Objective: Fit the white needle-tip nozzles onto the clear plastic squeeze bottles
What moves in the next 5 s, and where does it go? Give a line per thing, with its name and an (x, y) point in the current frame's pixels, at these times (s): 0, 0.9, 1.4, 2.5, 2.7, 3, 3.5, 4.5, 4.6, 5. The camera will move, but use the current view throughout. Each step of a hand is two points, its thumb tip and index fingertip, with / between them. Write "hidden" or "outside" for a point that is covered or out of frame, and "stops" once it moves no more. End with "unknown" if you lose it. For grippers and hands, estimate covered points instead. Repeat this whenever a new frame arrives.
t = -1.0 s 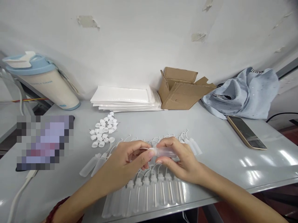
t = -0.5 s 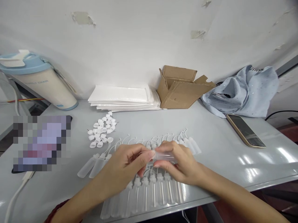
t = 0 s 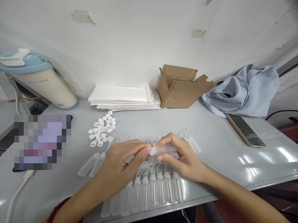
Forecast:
clear plastic squeeze bottle: (166, 149) (165, 149) (167, 153) (162, 146) (162, 136) (170, 123) (173, 130) stops
clear plastic squeeze bottle: (178, 189) (178, 189) (178, 189) (178, 189) (178, 189) (178, 189) (178, 189) (178, 189) (178, 188) (183, 174)
white needle-tip nozzle: (152, 151) (154, 154) (153, 156) (151, 149) (151, 136) (161, 118) (165, 129) stops
white needle-tip nozzle: hidden hidden hidden hidden hidden hidden hidden (119, 135) (119, 135) (135, 139)
left hand: (149, 149)/(153, 159) (151, 157)/(155, 153) (153, 159)/(153, 168) (150, 152)/(151, 159) (139, 138)/(140, 140) (109, 132)/(112, 132) unknown
right hand: (156, 157)/(157, 150) (159, 144)/(160, 152) (160, 159)/(161, 155) (160, 143)/(156, 148) (161, 136)/(156, 136) (168, 123)/(166, 118) (174, 117)/(172, 115) (176, 182)/(195, 199) (176, 180)/(193, 196) (182, 171)/(188, 179)

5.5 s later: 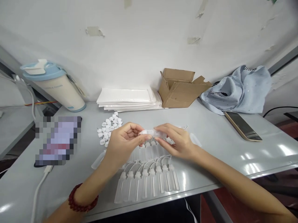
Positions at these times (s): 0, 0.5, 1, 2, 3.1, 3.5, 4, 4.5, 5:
clear plastic squeeze bottle: (174, 127) (174, 127) (174, 127) (174, 127) (174, 127) (174, 127) (174, 127) (174, 127) (167, 114)
clear plastic squeeze bottle: (159, 134) (162, 139) (163, 139) (162, 136) (161, 137) (160, 138) (168, 116) (167, 120) (165, 111)
white needle-tip nozzle: (167, 126) (167, 126) (167, 126) (167, 126) (167, 126) (167, 126) (167, 126) (167, 126) (160, 114)
white needle-tip nozzle: (144, 133) (151, 139) (152, 139) (151, 137) (152, 139) (152, 141) (162, 115) (160, 119) (159, 111)
left hand: (151, 135)/(143, 134) (155, 142)/(150, 142) (154, 139)/(153, 145) (153, 137)/(154, 140) (152, 140)/(153, 148) (154, 142)/(152, 152) (141, 130)/(143, 131) (122, 118)/(121, 117) (108, 135)/(110, 136)
right hand: (158, 138)/(154, 131) (161, 141)/(154, 137) (162, 141)/(154, 139) (163, 137)/(157, 133) (163, 134)/(158, 138) (164, 133)/(158, 139) (170, 117)/(174, 116) (176, 126)/(174, 122) (174, 114)/(172, 116)

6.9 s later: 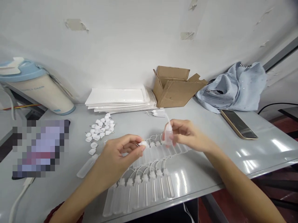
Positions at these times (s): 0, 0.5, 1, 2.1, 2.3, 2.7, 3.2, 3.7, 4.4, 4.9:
clear plastic squeeze bottle: (169, 136) (156, 149) (157, 152) (159, 151) (156, 149) (159, 148) (157, 149) (157, 145) stops
white needle-tip nozzle: (143, 144) (145, 148) (147, 152) (147, 150) (145, 148) (148, 148) (146, 149) (148, 147) (148, 151) (147, 150)
left hand: (145, 144)/(144, 144) (147, 149)/(147, 151) (148, 152)/(147, 155) (148, 151)/(149, 153) (145, 148)/(145, 157) (148, 151)/(150, 151) (146, 148)/(140, 168) (147, 151)/(147, 160) (148, 154)/(146, 161) (149, 153)/(145, 160)
right hand: (169, 138)/(167, 137) (155, 152)/(144, 153) (155, 151)/(153, 147) (154, 145)/(153, 147) (151, 152)/(149, 148) (155, 144)/(155, 148) (155, 155)/(151, 146) (155, 143)/(151, 147) (155, 143)/(152, 148) (154, 142)/(153, 148)

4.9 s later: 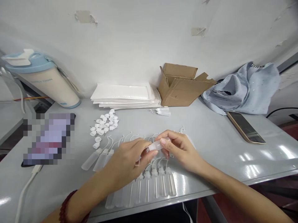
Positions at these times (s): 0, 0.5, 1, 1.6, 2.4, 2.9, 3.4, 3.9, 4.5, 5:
clear plastic squeeze bottle: (160, 144) (161, 145) (161, 143) (168, 118) (164, 117) stops
clear plastic squeeze bottle: (191, 143) (191, 143) (191, 143) (191, 143) (191, 143) (192, 145) (190, 132) (165, 149) (158, 152) (158, 145)
white needle-tip nozzle: (151, 147) (152, 148) (153, 146) (162, 115) (158, 116) stops
white needle-tip nozzle: hidden hidden hidden (112, 127) (111, 126) (123, 127) (127, 129) (144, 138) (148, 139) (146, 136)
left hand: (153, 150)/(148, 157) (153, 151)/(146, 163) (152, 148)/(151, 150) (110, 128)/(113, 128) (111, 128)/(113, 125) (125, 128)/(127, 126) (129, 130)/(129, 128) (147, 140)/(143, 136) (149, 140)/(148, 137) (146, 138)/(145, 133)
right hand: (159, 139)/(157, 146) (160, 144)/(156, 144) (160, 135)/(158, 143) (172, 123)/(173, 121) (180, 120)/(180, 123) (190, 141)/(198, 145) (187, 130)/(194, 136) (162, 147)/(157, 151) (156, 154)/(149, 149) (158, 144)/(152, 136)

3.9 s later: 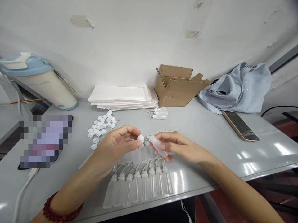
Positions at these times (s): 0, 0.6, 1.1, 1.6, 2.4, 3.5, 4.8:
clear plastic squeeze bottle: (160, 147) (153, 151) (153, 144) (154, 142) (155, 147) (156, 144) (157, 141)
white needle-tip nozzle: (140, 138) (144, 138) (142, 136) (141, 134) (144, 138) (148, 144) (146, 144)
left hand: (143, 139)/(139, 136) (145, 140)/(145, 136) (142, 138)/(141, 133) (142, 136)/(139, 131) (146, 139)/(148, 138) (148, 146)/(147, 147) (149, 145)/(146, 157)
right hand: (158, 146)/(154, 150) (152, 153)/(146, 148) (154, 144)/(148, 136) (156, 141)/(150, 135) (157, 143)/(152, 140) (156, 138)/(155, 140) (155, 142)/(151, 139)

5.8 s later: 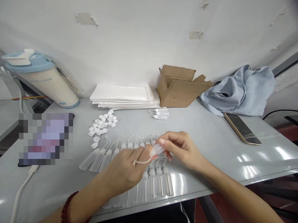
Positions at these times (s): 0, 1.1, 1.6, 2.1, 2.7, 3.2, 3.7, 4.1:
clear plastic squeeze bottle: (160, 148) (159, 147) (166, 135) (167, 119) (165, 120) stops
clear plastic squeeze bottle: hidden hidden hidden (184, 146) (184, 146) (184, 146) (186, 143) (177, 127)
white needle-tip nozzle: (152, 152) (149, 152) (159, 136) (159, 117) stops
white needle-tip nozzle: (95, 146) (95, 146) (95, 146) (96, 145) (98, 138) (98, 138) (99, 138) (115, 130)
left hand: (152, 154)/(151, 156) (154, 155)/(143, 170) (134, 143)/(133, 147) (97, 144)/(84, 153) (98, 136)/(98, 139) (99, 137)/(98, 143) (99, 138)/(97, 142) (119, 132)/(113, 133)
right hand: (159, 141)/(157, 150) (161, 150)/(154, 145) (170, 128)/(167, 132) (167, 120)/(165, 114) (170, 121)/(169, 116) (179, 131)/(189, 139) (183, 141)/(192, 146) (173, 127)/(179, 129)

